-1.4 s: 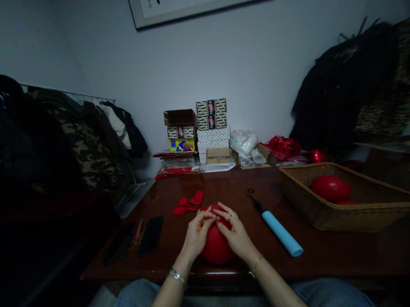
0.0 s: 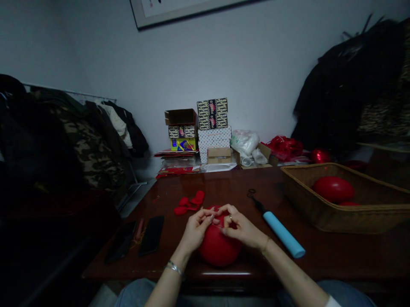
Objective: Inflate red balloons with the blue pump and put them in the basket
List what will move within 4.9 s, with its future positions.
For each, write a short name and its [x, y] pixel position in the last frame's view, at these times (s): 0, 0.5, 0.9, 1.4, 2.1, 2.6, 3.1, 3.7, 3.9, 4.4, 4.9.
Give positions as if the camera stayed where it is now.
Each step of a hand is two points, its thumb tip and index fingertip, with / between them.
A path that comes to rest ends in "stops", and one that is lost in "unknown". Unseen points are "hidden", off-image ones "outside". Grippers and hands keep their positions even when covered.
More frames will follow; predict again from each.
left hand: [213, 217]/[216, 215] [215, 218]/[217, 214] [211, 214]/[211, 213] [211, 221]/[213, 216] [209, 225]/[213, 222] [207, 225]/[211, 224] [206, 227]/[210, 222] [205, 226]/[208, 222] [204, 226]/[206, 222] [202, 226]/[205, 222] [205, 229]/[210, 223]
right hand: [222, 229]/[228, 236] [223, 215]/[219, 203] [214, 221]/[216, 208] [214, 223]/[211, 223] [215, 223]/[211, 224] [214, 225]/[211, 225] stops

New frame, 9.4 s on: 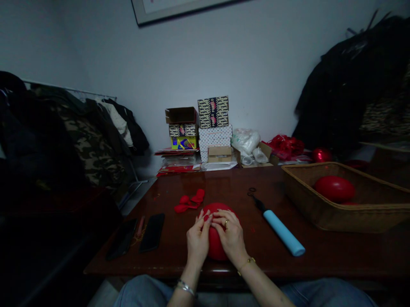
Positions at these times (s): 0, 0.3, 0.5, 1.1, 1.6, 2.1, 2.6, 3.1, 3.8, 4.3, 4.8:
inflated red balloon: [217, 232] [218, 232] [219, 232] [217, 232] [216, 227] [220, 216] [242, 197] [277, 183] [327, 169] [337, 174] [332, 181]
left hand: [209, 219]/[212, 214] [209, 220]/[210, 213] [210, 220]/[210, 214] [209, 219]/[211, 215] [210, 224]/[212, 215] [219, 224]/[226, 213] [243, 212]/[250, 202] [281, 200]/[291, 192] [340, 179]/[348, 172] [356, 177]/[360, 172] [350, 183]/[337, 174]
right hand: [216, 222]/[212, 221] [217, 218]/[215, 220] [222, 213]/[219, 214] [216, 219]/[214, 222] [214, 249]/[222, 207] [225, 232]/[233, 203] [248, 214]/[257, 191] unknown

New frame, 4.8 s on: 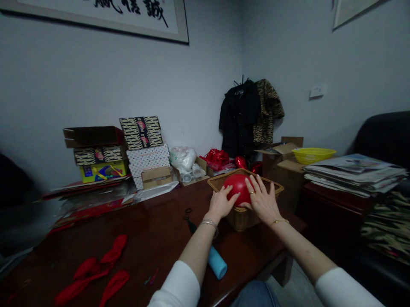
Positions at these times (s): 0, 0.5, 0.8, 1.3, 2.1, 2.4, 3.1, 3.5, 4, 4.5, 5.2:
inflated red balloon: [239, 188] [229, 192] stops
blue hand pump: [213, 258] [213, 258] [213, 258] [213, 258] [213, 258] [204, 245] [187, 253] [170, 268] [167, 273] [162, 279] [162, 274]
small red balloon: [70, 293] [70, 293] [70, 293] [70, 293] [70, 293] [65, 298] [95, 285] [106, 285] [113, 290] [109, 291] [103, 292]
left hand: [237, 194]/[233, 187] [213, 200]/[207, 188] [189, 214]/[182, 198] [140, 248]/[133, 232] [93, 286]/[98, 272] [95, 282]/[100, 276] [94, 281]/[99, 278] [100, 288]/[107, 280] [103, 299]/[111, 286] [101, 306]/[111, 291] [85, 299]/[89, 291]

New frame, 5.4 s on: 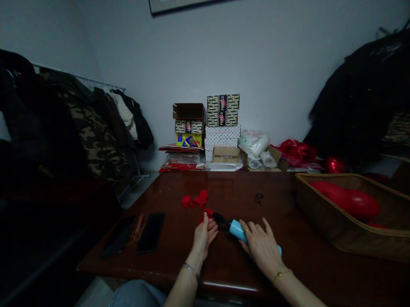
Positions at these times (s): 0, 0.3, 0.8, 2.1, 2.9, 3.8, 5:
blue hand pump: [244, 234] [241, 238] [239, 243] [247, 257] [238, 252] [235, 245] [235, 245]
small red balloon: [203, 219] [198, 220] [197, 217] [189, 203] [185, 203] [196, 204] [196, 204]
left hand: [205, 215]/[212, 220] [204, 210]/[211, 210] [202, 206]/[208, 213] [198, 200]/[201, 206] [194, 203]/[198, 208] [205, 204]/[209, 211] [206, 204]/[210, 212]
right hand: [245, 237]/[240, 221] [241, 242]/[236, 225] [238, 247]/[235, 229] [265, 279]/[262, 256] [251, 272]/[252, 252] [242, 260]/[246, 244] [241, 258]/[245, 242]

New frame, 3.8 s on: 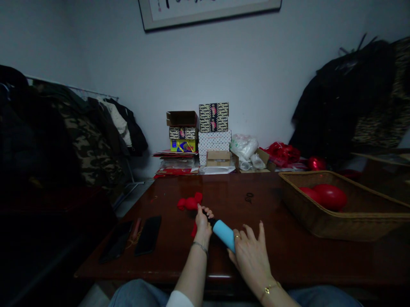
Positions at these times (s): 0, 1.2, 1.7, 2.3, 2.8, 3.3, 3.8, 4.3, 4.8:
blue hand pump: [225, 235] [225, 235] [232, 244] [231, 243] [224, 238] [236, 246] [224, 235] [229, 244] [232, 243]
small red balloon: [191, 204] [191, 203] [185, 203] [185, 206] [186, 206] [181, 204] [187, 205] [179, 204] [184, 205]
left hand: [199, 203]/[203, 209] [200, 203]/[204, 210] [193, 202]/[196, 208] [195, 205]/[198, 211] [196, 204]/[199, 211] [189, 202]/[192, 207] [197, 204]/[200, 210] [189, 202]/[192, 209] [194, 203]/[197, 209]
right hand: [231, 246]/[234, 233] [230, 245]/[234, 231] [242, 260]/[243, 243] [238, 256]/[240, 237] [230, 248]/[232, 231] [245, 262]/[246, 242] [229, 245]/[232, 230] [237, 259]/[239, 240] [238, 255]/[241, 239]

